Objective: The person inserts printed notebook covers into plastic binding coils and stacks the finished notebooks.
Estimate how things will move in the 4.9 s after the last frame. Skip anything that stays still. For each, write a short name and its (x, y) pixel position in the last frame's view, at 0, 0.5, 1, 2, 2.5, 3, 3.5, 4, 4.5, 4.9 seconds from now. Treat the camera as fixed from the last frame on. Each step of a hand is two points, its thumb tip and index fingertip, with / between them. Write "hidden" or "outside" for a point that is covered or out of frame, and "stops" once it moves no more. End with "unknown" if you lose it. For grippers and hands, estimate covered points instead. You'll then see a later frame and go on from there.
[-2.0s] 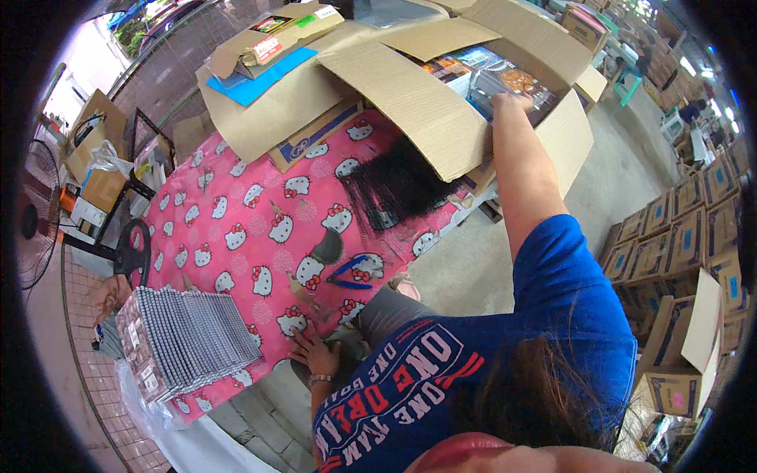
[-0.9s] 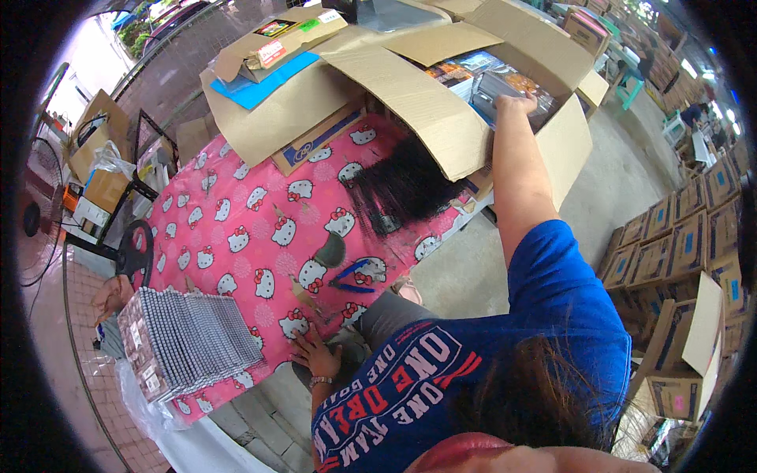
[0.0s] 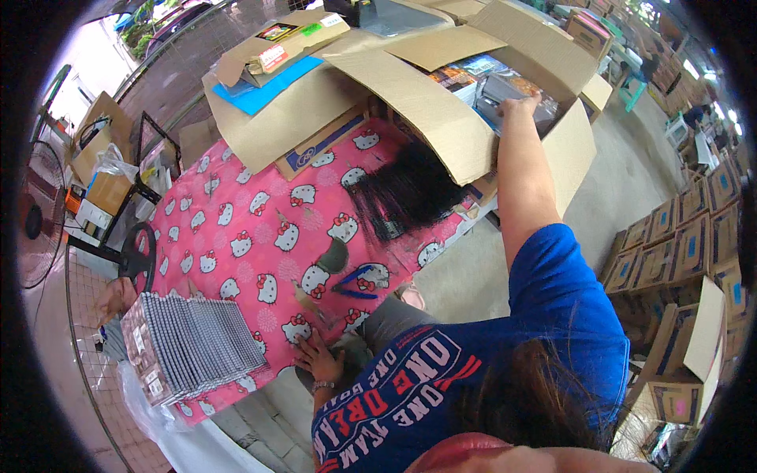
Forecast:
stack of unbound orange-cover notebooks: (511, 98) (524, 93) (376, 179) (300, 313) (299, 317) stops
batch of unbound orange-cover notebooks: hidden hidden (501, 138) (510, 102) stops
right hand: (544, 92)/(527, 88) (550, 89)/(546, 99) (436, 159)/(407, 146) (499, 124)/(499, 114) (486, 121)/(488, 114) (479, 120)/(481, 116) (496, 97)/(492, 102) (491, 92)/(500, 94) (478, 112)/(492, 109) (489, 104)/(498, 94)

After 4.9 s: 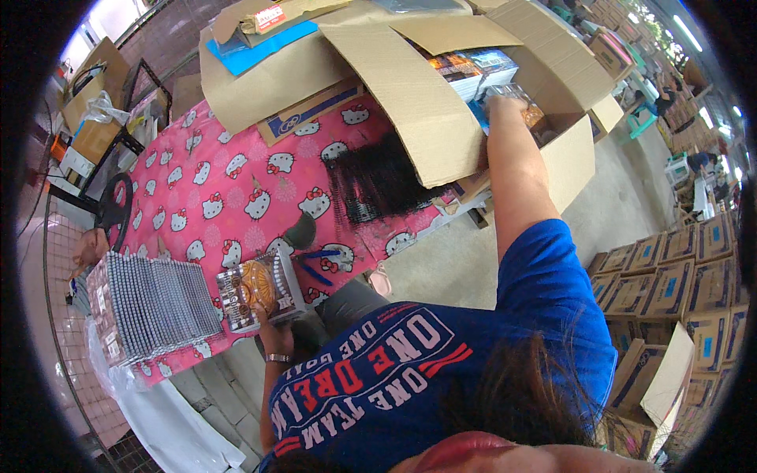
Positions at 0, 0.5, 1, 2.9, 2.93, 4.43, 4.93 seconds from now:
stack of unbound orange-cover notebooks: (259, 290) (258, 289) (250, 303) (247, 333) (248, 326) (264, 343) (264, 343)
batch of unbound orange-cover notebooks: (518, 104) (516, 103) (500, 79) (258, 290) (260, 286) hidden hidden
left hand: (255, 306)/(271, 298) (258, 305)/(271, 295) (265, 300)/(268, 299) (222, 278)/(226, 275) (221, 277)/(226, 275) (257, 298)/(229, 291) (215, 313)/(178, 303)
right hand: (491, 100)/(503, 92) (487, 110)/(499, 103) (513, 116)/(519, 104) (296, 247)/(298, 238) (298, 248)/(301, 237) (287, 272)/(276, 254) (281, 267)/(270, 253)

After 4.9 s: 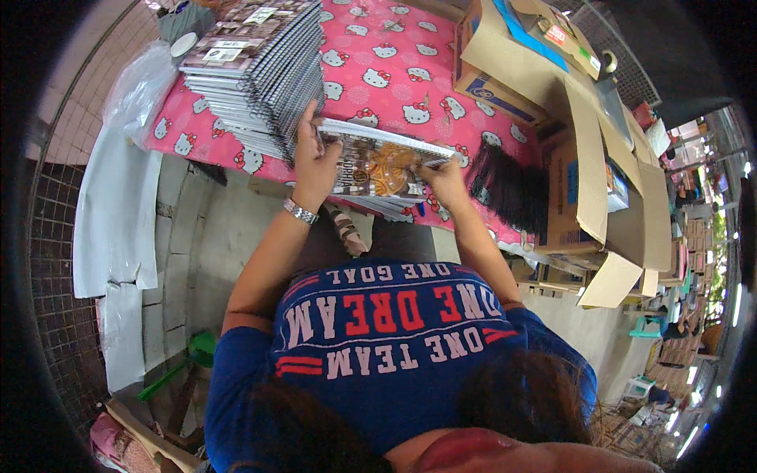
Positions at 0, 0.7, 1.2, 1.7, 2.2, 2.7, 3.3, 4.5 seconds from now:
orange-cover notebook: (381, 160) (378, 153) (369, 137) (370, 136) (366, 139) (365, 141) (362, 141) (390, 154)
dark green rubber pad: (439, 162) (439, 162) (439, 162) (439, 162) (439, 162) (439, 162) (439, 162) (473, 163)
black plastic binding coil: hidden hidden hidden (489, 157) (456, 160) (451, 162) (454, 160) (441, 180)
left hand: (339, 143)/(315, 102) (353, 143)/(330, 116) (416, 148)/(421, 141) (432, 159)/(428, 142) (431, 159)/(425, 143) (428, 156)/(421, 146) (426, 162)/(435, 143) (424, 178)/(419, 150)
right hand: (412, 168)/(415, 151) (398, 166)/(400, 153) (479, 143)/(486, 147) (489, 157)/(494, 148) (452, 162)/(450, 145) (450, 167)/(446, 149) (452, 162)/(451, 145) (505, 178)/(462, 146)

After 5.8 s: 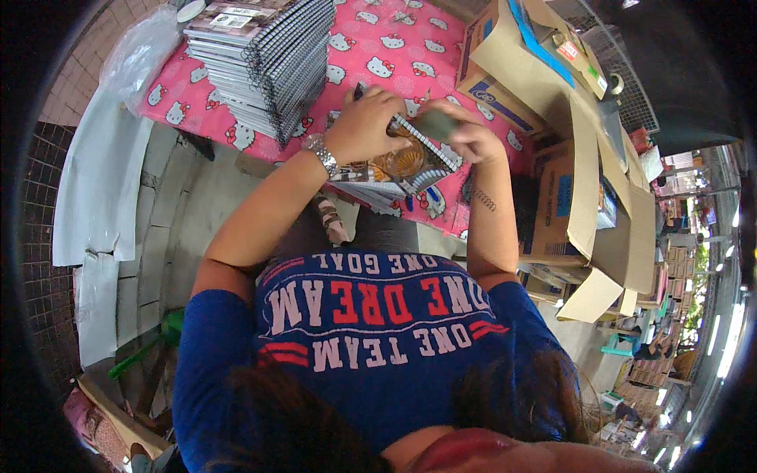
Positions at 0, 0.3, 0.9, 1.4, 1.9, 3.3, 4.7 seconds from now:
orange-cover notebook: (396, 151) (386, 151) (390, 149) (390, 119) (406, 118) (260, 0) (243, 12)
dark green rubber pad: (435, 124) (409, 108) (399, 103) (446, 130) stops
blue-handled pliers: (428, 199) (428, 199) (428, 199) (428, 199) (401, 153) (429, 198) (429, 198)
black plastic binding coil: (447, 160) (429, 148) (425, 142) (394, 96) (408, 103) (301, 11) hidden
left hand: (402, 144)/(398, 116) (377, 121)/(377, 96) (384, 125)/(383, 102) (364, 108)/(358, 105) (370, 122)/(367, 111) (206, 14)/(201, 9) (388, 135)/(389, 125)
right hand: (447, 137)/(424, 111) (424, 124)/(399, 101) (424, 119)/(396, 97) (424, 166)/(449, 147) (398, 175)/(415, 140) (466, 174)/(477, 170) (476, 162)/(474, 154)

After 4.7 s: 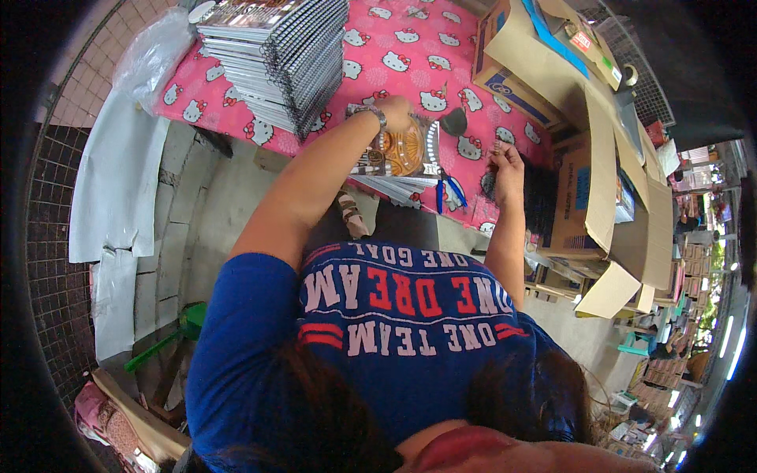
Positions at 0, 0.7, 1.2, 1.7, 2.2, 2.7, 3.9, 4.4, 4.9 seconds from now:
orange-cover notebook: (396, 145) (394, 137) (390, 121) (388, 116) (389, 113) (388, 116) (391, 123) stops
black plastic binding coil: (494, 160) (467, 171) (446, 149) (451, 152) (467, 140) (461, 139) (456, 144) (456, 147) (460, 152)
left hand: (406, 128)/(407, 118) (421, 142)/(432, 127) (428, 125)/(440, 115) (433, 126)/(439, 115) (437, 132)/(437, 121) (432, 134)/(445, 123) (439, 140)/(440, 132) (442, 145)/(439, 135) (439, 150)/(446, 136)
right hand: (494, 154)/(492, 145) (470, 163)/(476, 138) (422, 149)/(425, 139) (458, 136)/(458, 116) (460, 140)/(457, 124) (456, 145)/(461, 132) (455, 143)/(454, 139) (452, 151)/(454, 140) (457, 158)/(459, 142)

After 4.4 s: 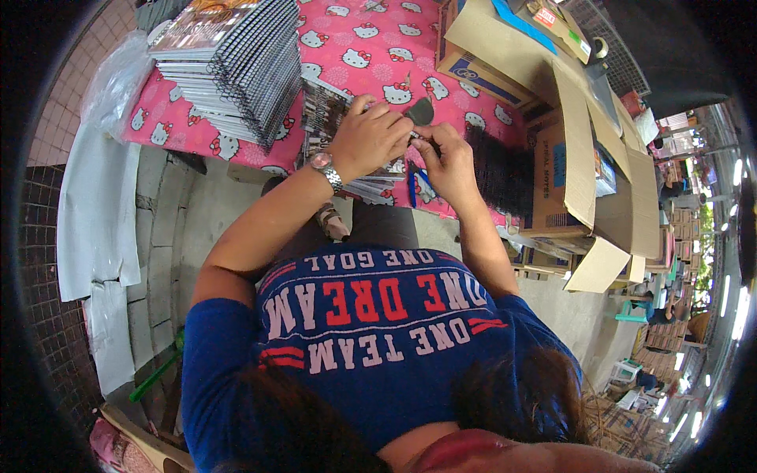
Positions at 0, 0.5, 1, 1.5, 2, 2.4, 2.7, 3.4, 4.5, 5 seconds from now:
orange-cover notebook: (349, 125) (352, 125) (351, 123) (349, 124) (358, 131) (368, 135) (361, 138) (357, 118) (352, 121) (360, 124)
dark green rubber pad: (420, 111) (420, 111) (420, 111) (420, 111) (410, 108) (438, 140) (425, 115) hidden hidden (435, 155)
blue-handled pliers: (418, 182) (418, 182) (418, 182) (418, 182) (418, 182) (418, 182) (418, 182) (444, 167) (423, 135) (408, 185)
black plastic binding coil: (421, 140) (425, 144) (425, 147) (427, 158) (427, 183) (422, 166) (426, 163) (437, 111) (431, 110) (412, 132)
left hand: (406, 139)/(402, 129) (404, 145)/(410, 129) (407, 143)/(410, 130) (396, 146)/(398, 130) (384, 157)/(376, 131) (398, 162)/(389, 139) (401, 157)/(394, 135) (414, 115)/(404, 105) (406, 114)/(401, 108) (399, 137)/(393, 112)
right hand: (416, 144)/(418, 132) (423, 151)/(424, 134) (425, 143)/(426, 138) (420, 129)/(418, 139) (411, 121)/(417, 112) (440, 149)/(419, 133) (426, 131)/(428, 115) (438, 174)/(444, 153) (405, 140)/(417, 135) (422, 159)/(440, 145)

